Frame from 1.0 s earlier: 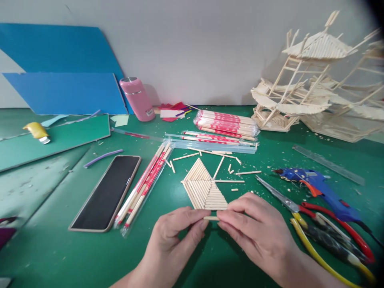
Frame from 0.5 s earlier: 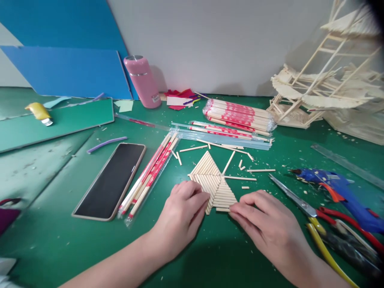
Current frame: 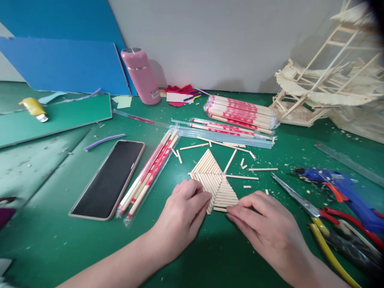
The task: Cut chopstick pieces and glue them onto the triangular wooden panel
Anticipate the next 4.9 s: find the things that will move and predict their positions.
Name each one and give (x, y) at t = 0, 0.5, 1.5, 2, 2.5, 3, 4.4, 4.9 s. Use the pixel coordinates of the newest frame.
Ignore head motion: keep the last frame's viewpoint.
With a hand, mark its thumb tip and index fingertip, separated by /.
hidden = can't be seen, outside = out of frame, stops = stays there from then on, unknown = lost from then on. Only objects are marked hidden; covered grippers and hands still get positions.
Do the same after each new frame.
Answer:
left hand: (206, 203)/(215, 202) (206, 203)/(215, 202) (206, 203)/(216, 202) (206, 203)/(215, 202) (206, 203)/(215, 201) (212, 211)/(218, 205) (214, 213)/(221, 202) (213, 213)/(218, 210)
right hand: (234, 213)/(228, 214) (236, 214)/(228, 214) (233, 211)/(224, 212) (233, 211)/(224, 211) (233, 211)/(225, 208) (254, 212)/(248, 207) (263, 199)/(283, 216) (242, 215)/(249, 213)

